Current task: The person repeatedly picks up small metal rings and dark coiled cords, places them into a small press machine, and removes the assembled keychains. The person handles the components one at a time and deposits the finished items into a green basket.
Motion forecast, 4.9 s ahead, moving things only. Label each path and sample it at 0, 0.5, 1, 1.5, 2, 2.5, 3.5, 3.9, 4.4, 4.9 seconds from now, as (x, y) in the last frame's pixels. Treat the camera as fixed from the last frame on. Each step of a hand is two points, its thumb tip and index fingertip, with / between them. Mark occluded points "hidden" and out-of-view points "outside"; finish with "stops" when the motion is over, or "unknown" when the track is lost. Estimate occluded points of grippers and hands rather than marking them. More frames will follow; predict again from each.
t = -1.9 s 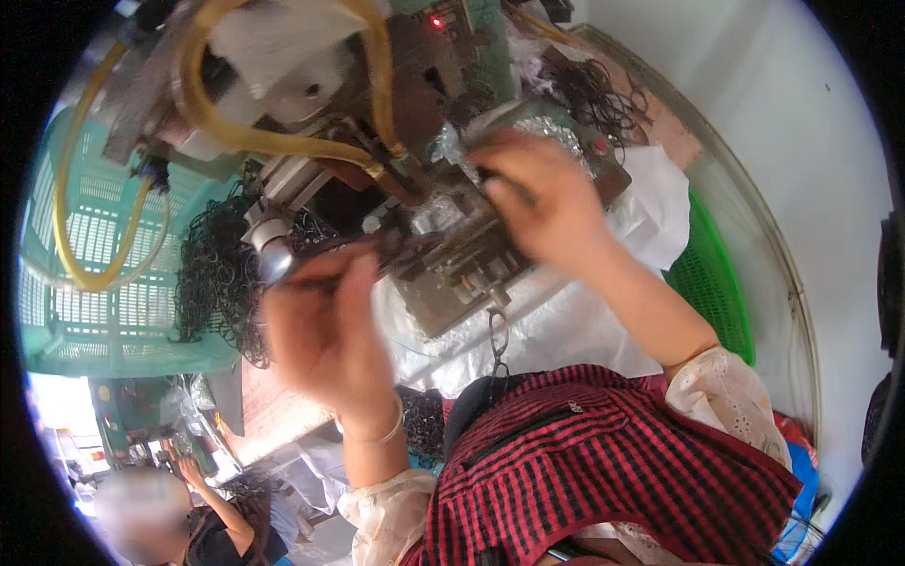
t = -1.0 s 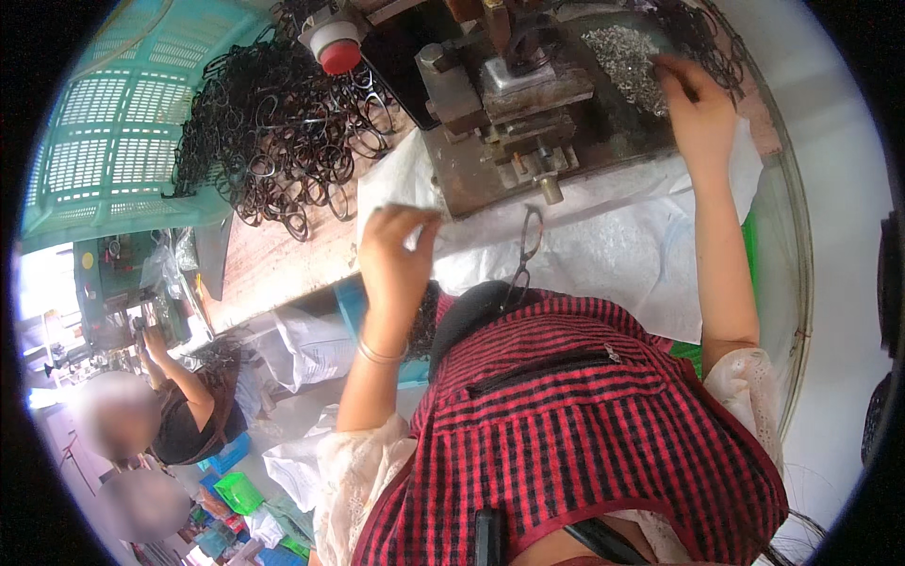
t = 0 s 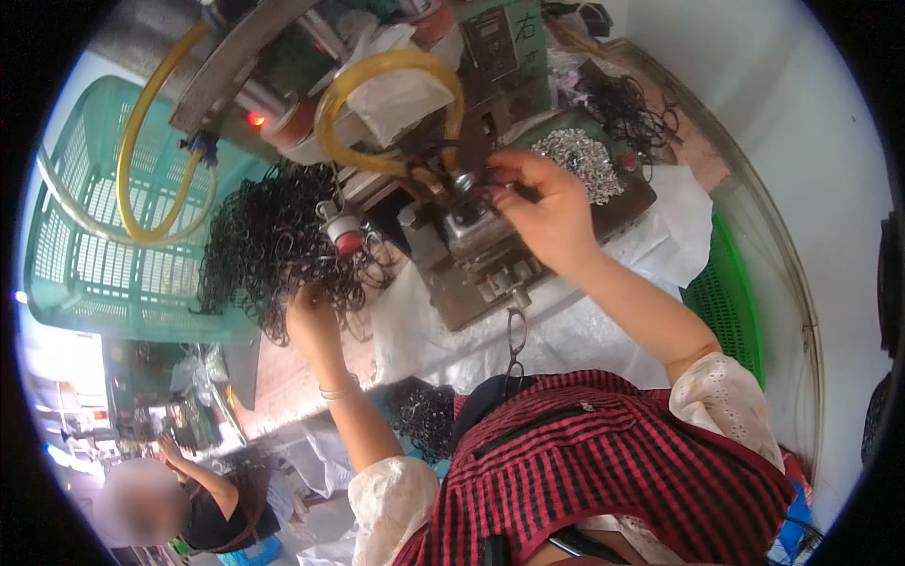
black eyeglass frame: hidden hidden hidden (323, 287) (279, 308) (467, 158) (534, 119) (534, 119) (534, 119) hidden
black eyeglass frame: hidden hidden hidden hidden hidden hidden hidden hidden (322, 321) (333, 303)
left hand: (318, 295)/(318, 284) (343, 283)/(341, 276) (224, 230)/(222, 229) (288, 258)/(307, 262) (273, 312)/(270, 287) (462, 194)/(443, 178) (319, 300)/(307, 301) (314, 305)/(297, 303) (329, 310)/(323, 312) (361, 296)/(334, 287)
right hand: (488, 193)/(486, 159) (495, 235)/(481, 184) (575, 166)/(569, 136) (622, 195)/(627, 179) (619, 178)/(621, 171) (605, 144)/(609, 141) (586, 157)/(576, 143) (550, 189)/(544, 162) (475, 197)/(478, 146) (580, 176)/(581, 157)

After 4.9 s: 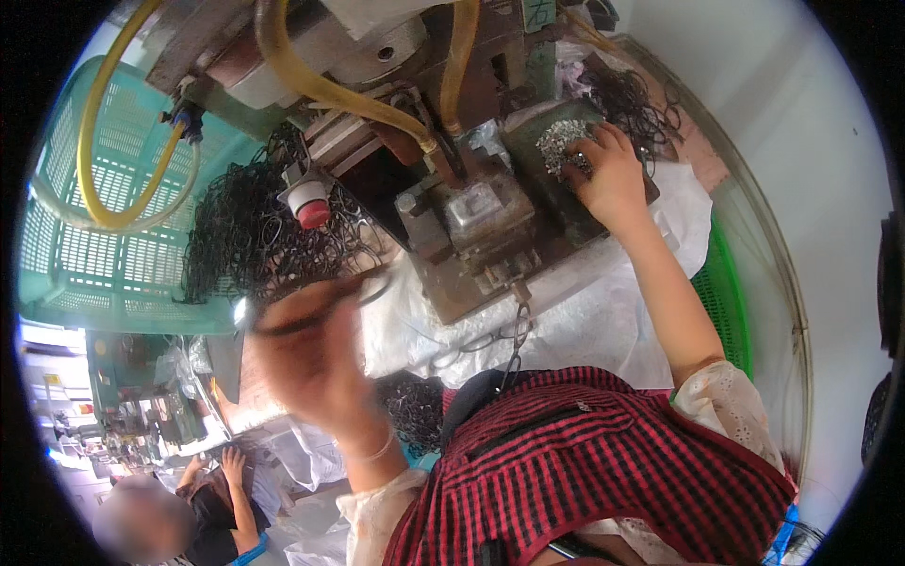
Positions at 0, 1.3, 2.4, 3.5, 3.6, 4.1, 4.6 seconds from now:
black eyeglass frame: (318, 301) (524, 112) (524, 112) hidden hidden hidden hidden
black eyeglass frame: hidden hidden (278, 238) (549, 335) stops
black eyeglass frame: hidden hidden hidden hidden hidden (345, 331) (322, 282)
left hand: (350, 296)/(321, 287) (317, 285)/(319, 301) (271, 257)/(261, 252) (256, 322)/(248, 316) (268, 315)/(261, 314) (338, 329)/(321, 315) (317, 277)/(312, 275)
right hand: (575, 170)/(577, 151) (582, 149)/(576, 134) (479, 201)/(477, 144) (591, 147)/(589, 134) (588, 141)/(587, 128) (639, 179)/(633, 167) (495, 185)/(491, 147)

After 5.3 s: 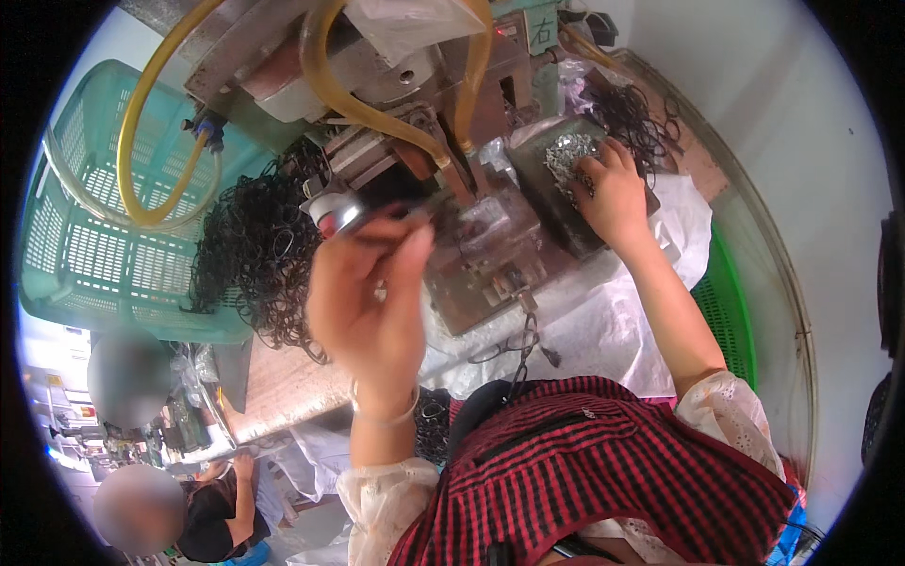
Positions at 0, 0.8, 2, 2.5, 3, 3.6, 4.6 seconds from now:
black eyeglass frame: (385, 219) (536, 132) (536, 132) hidden hidden hidden hidden
black eyeglass frame: hidden hidden (294, 281) (396, 215) (489, 140) (526, 124) (526, 124)
left hand: (414, 238)/(388, 234) (346, 298)/(320, 293) (295, 273)/(283, 257) (411, 239)/(390, 225) (472, 193)/(450, 173) (294, 279)/(288, 279) (284, 275)/(262, 266)
right hand: (577, 182)/(579, 164) (590, 163)/(588, 152) (493, 200)/(490, 161) (585, 184)/(584, 164) (585, 165)/(588, 153) (577, 154)/(574, 142) (491, 204)/(491, 158)

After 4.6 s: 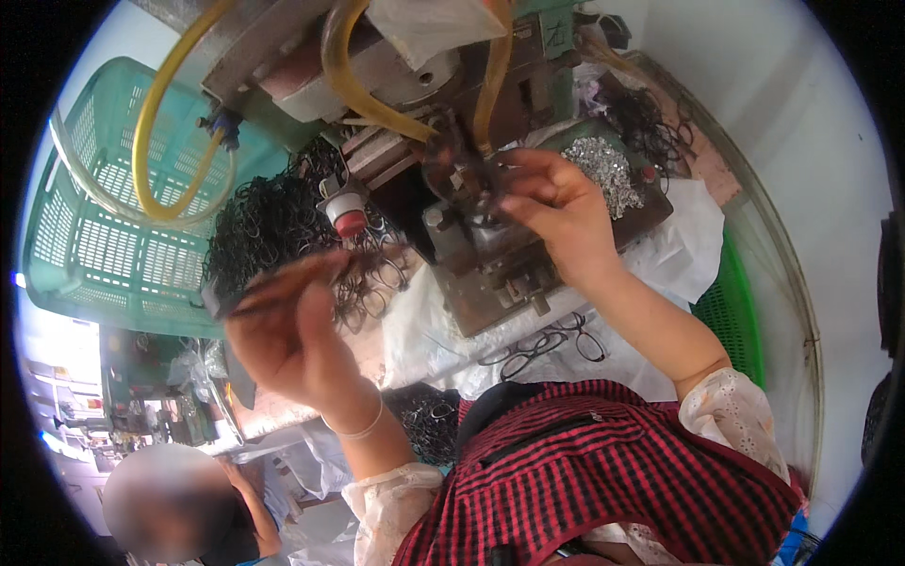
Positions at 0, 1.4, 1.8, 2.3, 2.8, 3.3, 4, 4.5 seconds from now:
black eyeglass frame: (304, 276) (490, 157) (490, 157) (490, 157) (490, 157) hidden hidden hidden
black eyeglass frame: hidden hidden hidden (375, 273) (285, 306) (294, 260) (469, 163) (549, 130)
left hand: (298, 274)/(276, 264) (306, 304)/(304, 295) (368, 251)/(360, 252) (354, 272)/(343, 262) (260, 322)/(228, 306) (294, 268)/(258, 232) (474, 206)/(458, 174) (396, 303)/(370, 290)
right hand: (506, 206)/(506, 160) (616, 164)/(614, 151) (621, 167)/(618, 155) (518, 194)/(515, 162) (499, 219)/(499, 160) (493, 214)/(500, 167) (597, 170)/(600, 162) (616, 159)/(616, 149)

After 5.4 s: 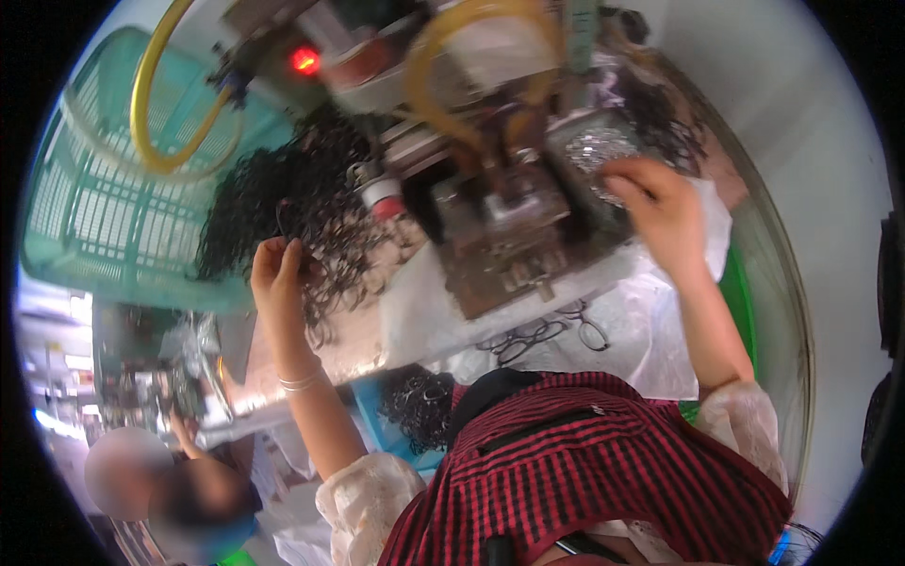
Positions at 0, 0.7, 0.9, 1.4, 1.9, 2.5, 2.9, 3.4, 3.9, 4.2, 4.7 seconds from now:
black eyeglass frame: (291, 238) (304, 201) (435, 210) (506, 135) (510, 131) (510, 131) (510, 131) hidden hidden hidden hidden
black eyeglass frame: hidden hidden hidden hidden hidden hidden (325, 252) (334, 335) (519, 135) (545, 124) (545, 124)
left hand: (298, 243)/(297, 245) (301, 217)/(275, 201) (422, 226)/(389, 215) (501, 177)/(480, 158) (344, 229)/(337, 217) (296, 259)/(298, 259) (317, 249)/(316, 254) (373, 311)/(338, 301) (508, 169)/(489, 156) (499, 224)/(472, 196) (338, 274)/(327, 276)
right hand: (614, 181)/(610, 169) (523, 198)/(516, 145) (550, 190)/(534, 142) (612, 151)/(619, 144) (636, 164)/(632, 150) (623, 200)/(619, 183) (527, 188)/(531, 146) (583, 199)/(575, 161) (608, 163)/(615, 152) (607, 164)/(611, 148) (613, 160)/(615, 149)

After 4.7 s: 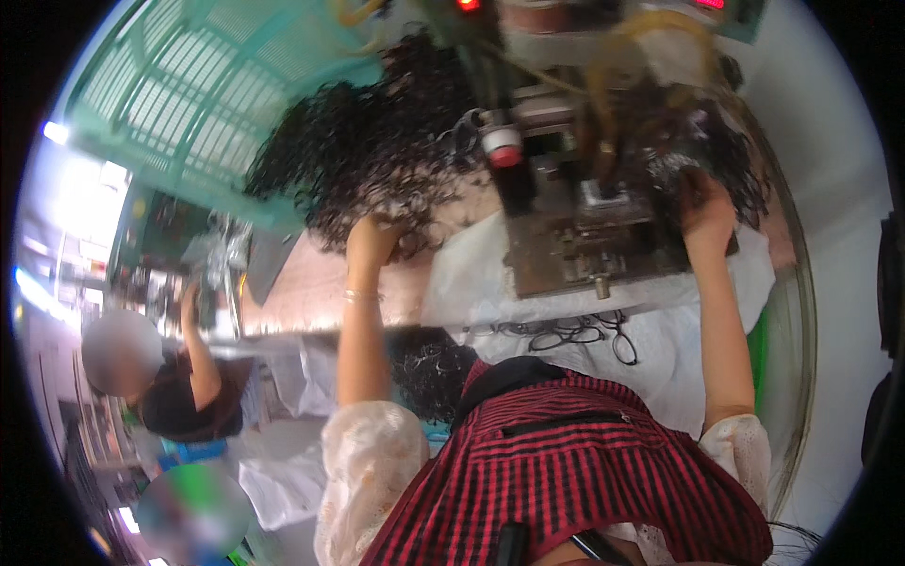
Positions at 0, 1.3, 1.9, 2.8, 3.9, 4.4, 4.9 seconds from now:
black eyeglass frame: hidden (350, 198) (534, 101) (490, 170) (623, 138) (644, 130) (644, 130)
left hand: (393, 224)/(380, 223) (364, 166)/(369, 170) (485, 116)/(458, 115) (428, 190)/(412, 177) (592, 169)/(582, 154) (449, 243)/(442, 231) (350, 192)/(349, 180)
right hand: (686, 188)/(690, 178) (595, 185)/(604, 146) (597, 188)/(605, 153) (642, 153)/(635, 136) (684, 194)/(689, 187) (686, 196)/(690, 178) (685, 178)/(688, 170)

